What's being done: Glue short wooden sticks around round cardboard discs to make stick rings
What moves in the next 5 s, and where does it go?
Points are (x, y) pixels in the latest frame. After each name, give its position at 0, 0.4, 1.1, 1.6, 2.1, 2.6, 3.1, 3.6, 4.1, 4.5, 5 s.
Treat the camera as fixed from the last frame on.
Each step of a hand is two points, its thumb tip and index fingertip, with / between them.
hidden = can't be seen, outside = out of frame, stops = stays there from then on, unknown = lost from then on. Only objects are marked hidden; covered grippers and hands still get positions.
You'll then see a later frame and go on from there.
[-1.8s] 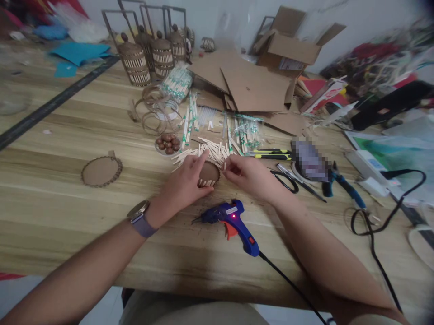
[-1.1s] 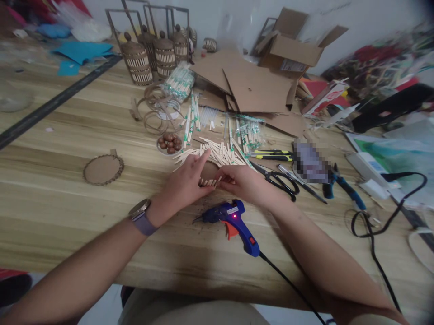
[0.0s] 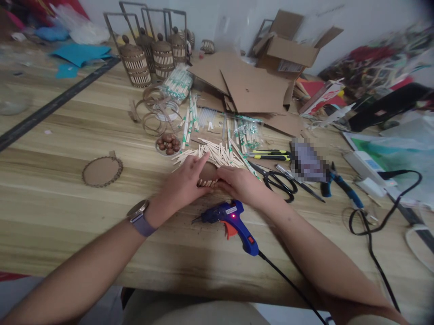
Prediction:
blue hot glue gun: (232, 218) (232, 218) (245, 193) (265, 186) (250, 196) (245, 196) (244, 197) (244, 197) (244, 197) (255, 200) (236, 215)
right hand: (216, 183)/(213, 184) (231, 202)/(243, 206) (252, 211)/(251, 205) (252, 197)/(252, 199) (237, 202)/(232, 200) (234, 203)/(228, 199) (234, 202)/(228, 199) (233, 203)/(228, 199) (233, 202)/(228, 200) (243, 206)/(239, 209) (232, 214)/(241, 215)

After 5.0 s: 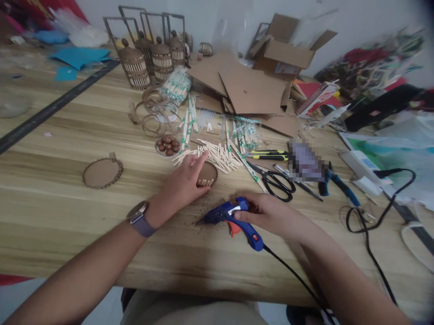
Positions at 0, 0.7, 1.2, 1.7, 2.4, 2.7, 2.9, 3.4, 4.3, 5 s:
blue hot glue gun: (235, 215) (235, 214) (235, 214) (235, 214) (235, 214) (235, 214) (235, 214) (235, 214) (235, 214) (251, 189)
short wooden stick: hidden (224, 166) (229, 171) (225, 174) (216, 179) (213, 182) (213, 182) (213, 182) hidden hidden
right hand: (232, 213)/(240, 215) (226, 169)/(225, 172) (232, 181)/(230, 182) (229, 174)/(223, 178) (217, 181)/(215, 182) (216, 181)/(214, 183) (215, 181)/(214, 184) (216, 181)/(216, 184) (241, 230)/(247, 225) (251, 208)/(244, 199)

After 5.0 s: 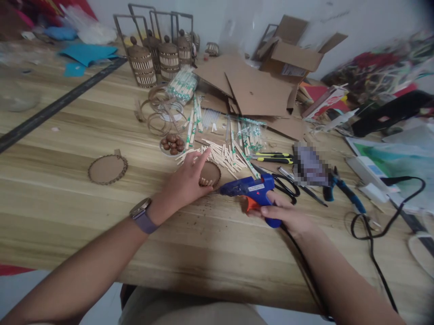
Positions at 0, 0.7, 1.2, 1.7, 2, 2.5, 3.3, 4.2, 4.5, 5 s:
blue hot glue gun: (255, 191) (256, 198) (248, 199) (247, 200) (246, 200) (246, 199) (237, 219) stops
short wooden stick: hidden hidden hidden hidden hidden hidden hidden (230, 176) (227, 177) (219, 182)
right hand: (255, 210)/(247, 201) (240, 204)/(240, 206) (238, 205)/(233, 206) (237, 205)/(231, 203) (235, 205)/(231, 204) (236, 205)/(235, 206) (231, 225)/(238, 227) (236, 181)/(231, 179) (229, 181)/(228, 183) (220, 185)/(217, 186)

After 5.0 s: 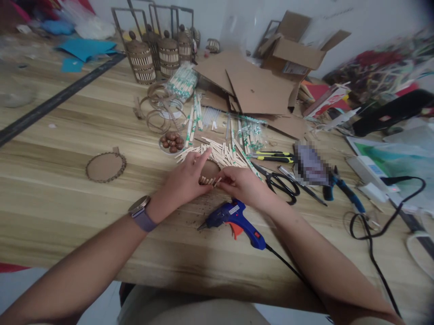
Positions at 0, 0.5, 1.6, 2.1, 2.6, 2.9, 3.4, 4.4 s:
blue hot glue gun: (235, 217) (235, 217) (235, 217) (235, 217) (235, 216) (255, 203) (257, 193) (247, 197)
right hand: (220, 184)/(217, 185) (218, 182)/(217, 185) (217, 180)/(215, 184) (225, 184)/(226, 179) (249, 235)/(248, 228) (260, 227)/(261, 217) (241, 202)/(243, 203) (237, 202)/(237, 206)

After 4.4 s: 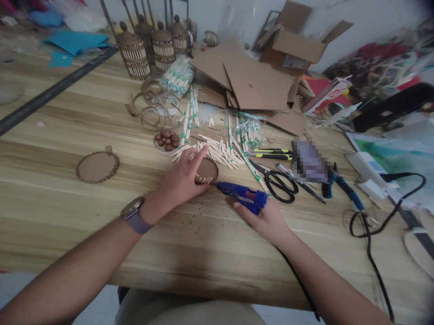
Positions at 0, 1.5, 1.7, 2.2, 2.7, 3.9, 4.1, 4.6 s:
blue hot glue gun: (245, 196) (255, 194) (236, 218) (231, 220) stops
short wooden stick: hidden hidden hidden hidden (235, 169) (219, 179) (216, 181) (214, 180)
right hand: (235, 201)/(234, 205) (241, 200)/(240, 209) (235, 225)/(235, 231) (234, 187)/(240, 190) (237, 172)/(235, 175) (221, 184)/(218, 185) (218, 184)/(216, 186) (217, 182)/(217, 186)

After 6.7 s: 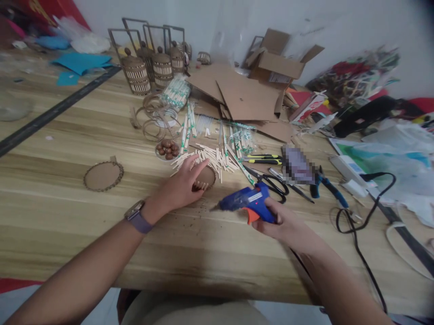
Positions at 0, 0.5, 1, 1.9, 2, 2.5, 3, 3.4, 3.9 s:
blue hot glue gun: (250, 200) (256, 182) (260, 184) (251, 193) (247, 197) (241, 201) stops
left hand: (199, 188)/(209, 161) (203, 190)/(206, 154) (203, 192)/(208, 155) (203, 188)/(204, 151) stops
right hand: (250, 222)/(253, 213) (244, 189)/(241, 192) (251, 195)/(245, 199) (236, 201)/(237, 203) (234, 204)/(235, 206) (228, 207)/(231, 208) stops

